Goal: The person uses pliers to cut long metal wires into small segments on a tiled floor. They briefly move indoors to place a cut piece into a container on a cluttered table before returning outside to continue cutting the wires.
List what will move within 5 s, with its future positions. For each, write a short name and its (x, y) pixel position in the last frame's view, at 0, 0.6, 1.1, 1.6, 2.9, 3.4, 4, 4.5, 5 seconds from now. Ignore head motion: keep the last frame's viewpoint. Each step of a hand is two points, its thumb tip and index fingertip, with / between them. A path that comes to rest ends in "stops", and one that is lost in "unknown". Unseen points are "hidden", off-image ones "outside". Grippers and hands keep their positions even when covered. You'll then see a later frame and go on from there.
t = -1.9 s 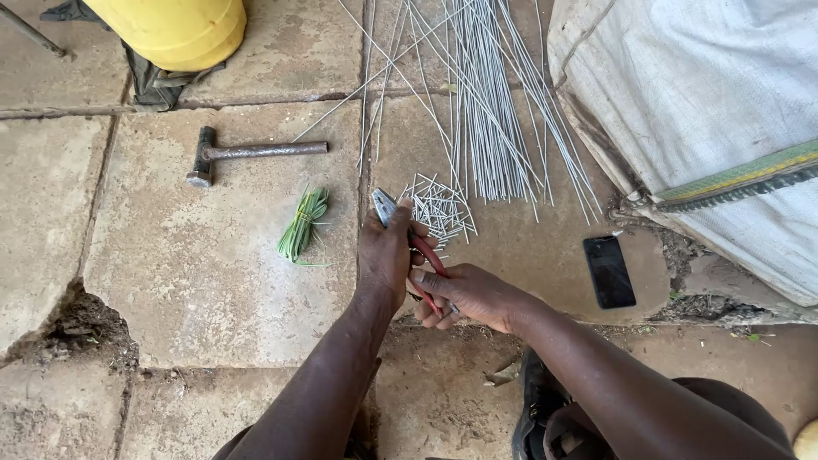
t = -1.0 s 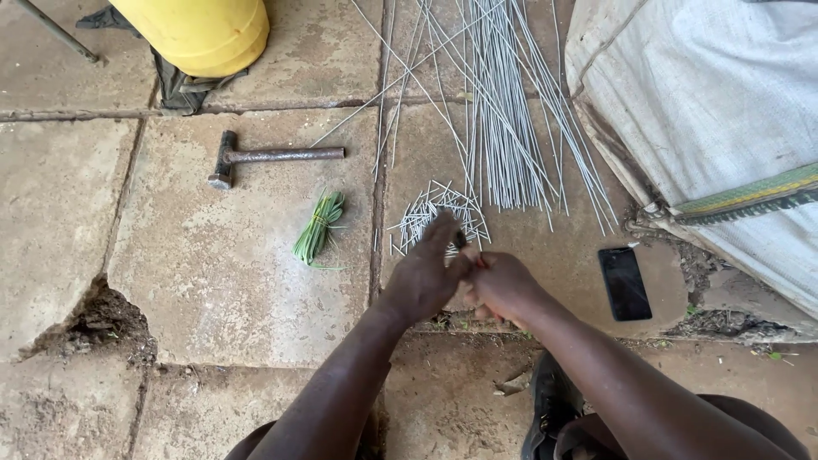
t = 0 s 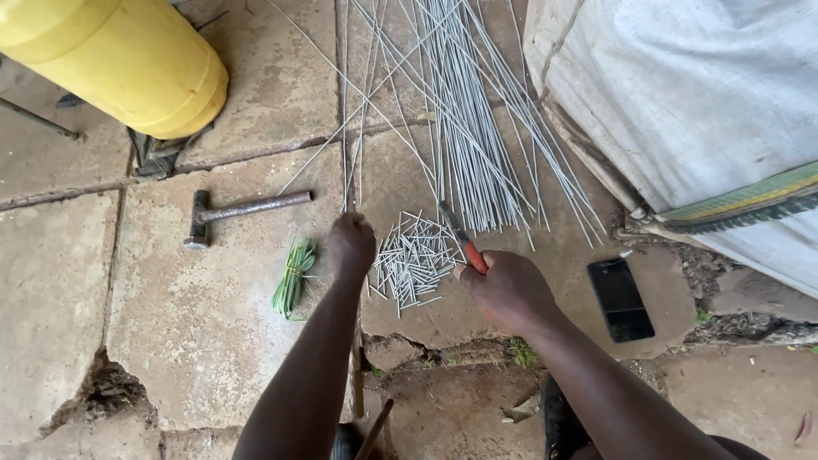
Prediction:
red-handled pliers: (468, 247) (447, 248) (437, 246) (439, 233) (418, 232) (131, 96) outside outside outside
long metal wire: (350, 82) (350, 82) (350, 76) (352, 86) (302, 113) outside outside hidden hidden
left hand: (364, 227)/(368, 223) (349, 218)/(343, 222) (425, 173)/(415, 183) (408, 186)/(409, 196) unknown
right hand: (459, 277)/(467, 289) (441, 276)/(454, 293) (429, 265)/(446, 283) (434, 248)/(443, 265) (403, 259)/(414, 262) (94, 143)/(152, 181) outside outside outside

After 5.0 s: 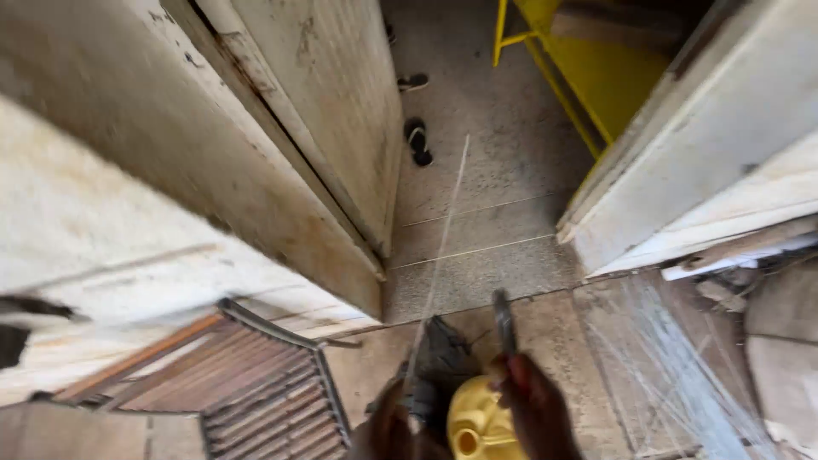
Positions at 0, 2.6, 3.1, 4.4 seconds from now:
red-handled pliers: (509, 345) outside outside outside
long metal wire: (435, 281) outside outside outside
left hand: (401, 411)/(405, 379) outside outside outside
right hand: (500, 375)/(497, 390) outside outside outside

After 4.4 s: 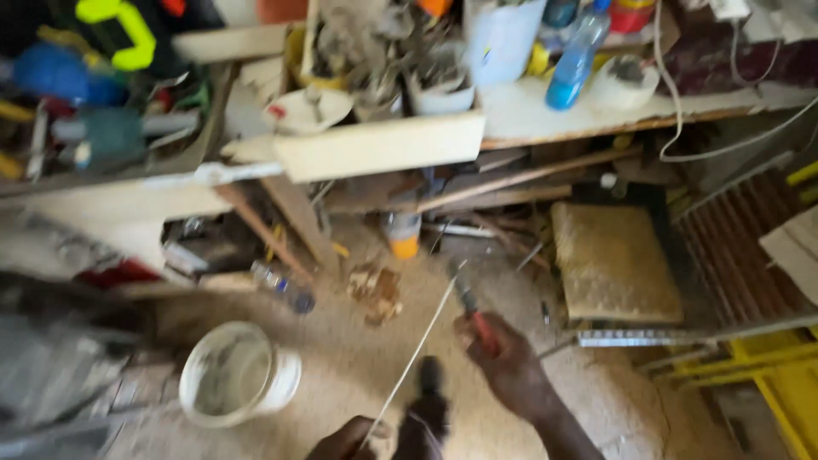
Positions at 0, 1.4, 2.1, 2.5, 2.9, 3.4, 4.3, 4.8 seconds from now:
red-handled pliers: (477, 319) (511, 116) (463, 101) (474, 89) (481, 92) (480, 97) (484, 96) (507, 87)
long metal wire: (403, 377) (482, 105) (439, 81) (450, 73) (459, 78) (463, 83) (466, 85) (484, 83)
left hand: (387, 420)/(401, 415) (501, 105)/(504, 122) (454, 80)/(462, 105) (464, 74)/(473, 94) (472, 70)/(480, 100) (480, 77)/(478, 97) (479, 79)/(483, 105) (503, 76)/(500, 97)
right hand: (463, 339)/(457, 331) (521, 115)/(519, 132) (613, 86)/(636, 83) (613, 87)/(634, 89) (617, 88)/(626, 90) (625, 76)/(637, 86) (602, 103)/(607, 133) (522, 91)/(527, 100)

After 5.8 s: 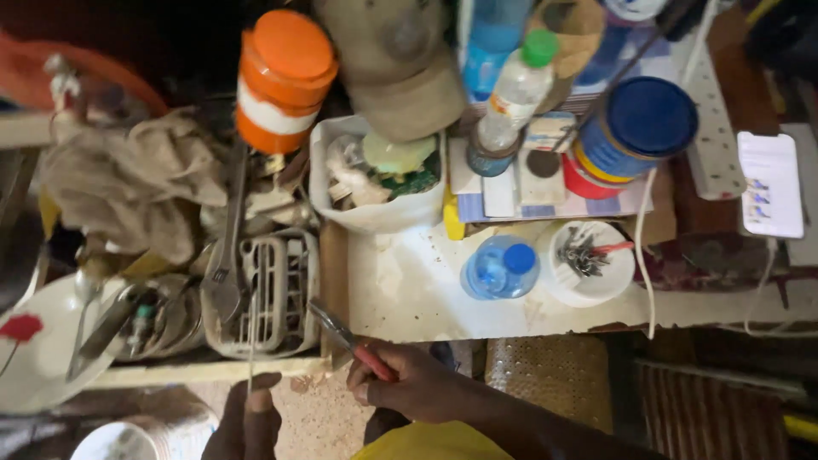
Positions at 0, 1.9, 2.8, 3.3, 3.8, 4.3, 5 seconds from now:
red-handled pliers: (362, 350) (46, 412) outside outside outside outside hidden
long metal wire: (252, 358) hidden outside outside outside outside outside
right hand: (357, 390)/(357, 392) (56, 435)/(50, 422) outside outside outside outside outside

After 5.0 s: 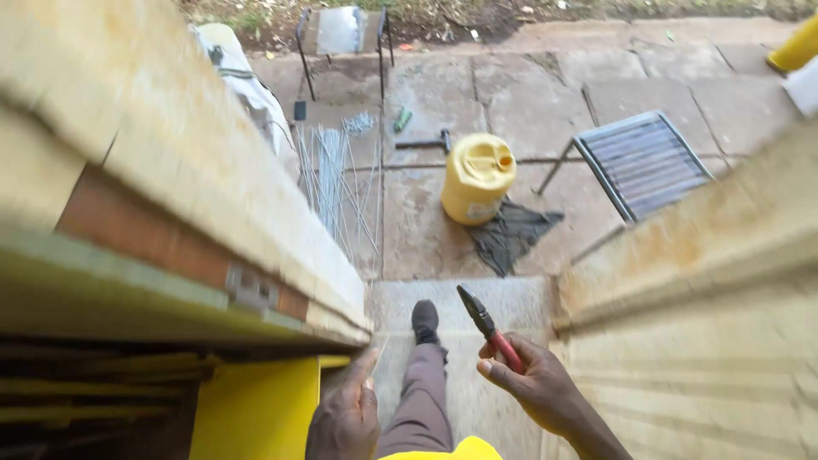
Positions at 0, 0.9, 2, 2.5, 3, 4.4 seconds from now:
red-handled pliers: (495, 337) outside outside outside outside (320, 46)
long metal wire: (374, 362) (351, 16) outside outside outside (368, 86)
left hand: (368, 384)/(374, 346) (354, 17)/(357, 23) outside outside outside (372, 80)/(368, 86)
right hand: (479, 366)/(481, 366) (456, 1)/(456, 19) outside outside outside (329, 43)/(326, 41)

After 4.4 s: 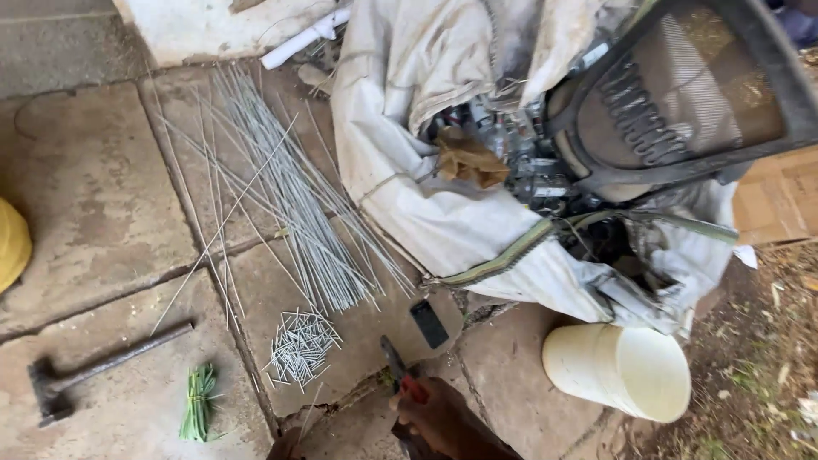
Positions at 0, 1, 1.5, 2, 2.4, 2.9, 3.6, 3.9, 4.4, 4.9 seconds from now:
red-handled pliers: (405, 377) (334, 357) (343, 357) (331, 334) (326, 339) (324, 355) (314, 369) (315, 367) (313, 369) (319, 371)
long metal wire: (307, 422) outside outside outside outside outside outside outside outside outside
left hand: (301, 441)/(310, 423) (280, 402)/(287, 386) (287, 413)/(292, 397) (303, 393)/(307, 380) (290, 391)/(295, 375) (280, 387)/(286, 371) (278, 380)/(286, 367) (283, 375)/(290, 362) (286, 382)/(294, 368) (287, 385)/(296, 367)
right hand: (390, 398)/(401, 405) (328, 377)/(345, 381) (339, 374)/(346, 381) (332, 356)/(347, 358) (331, 353)/(339, 356) (326, 370)/(334, 369) (320, 386)/(318, 383) (316, 387)/(331, 385) (312, 390)/(316, 384) (321, 390)/(321, 380)

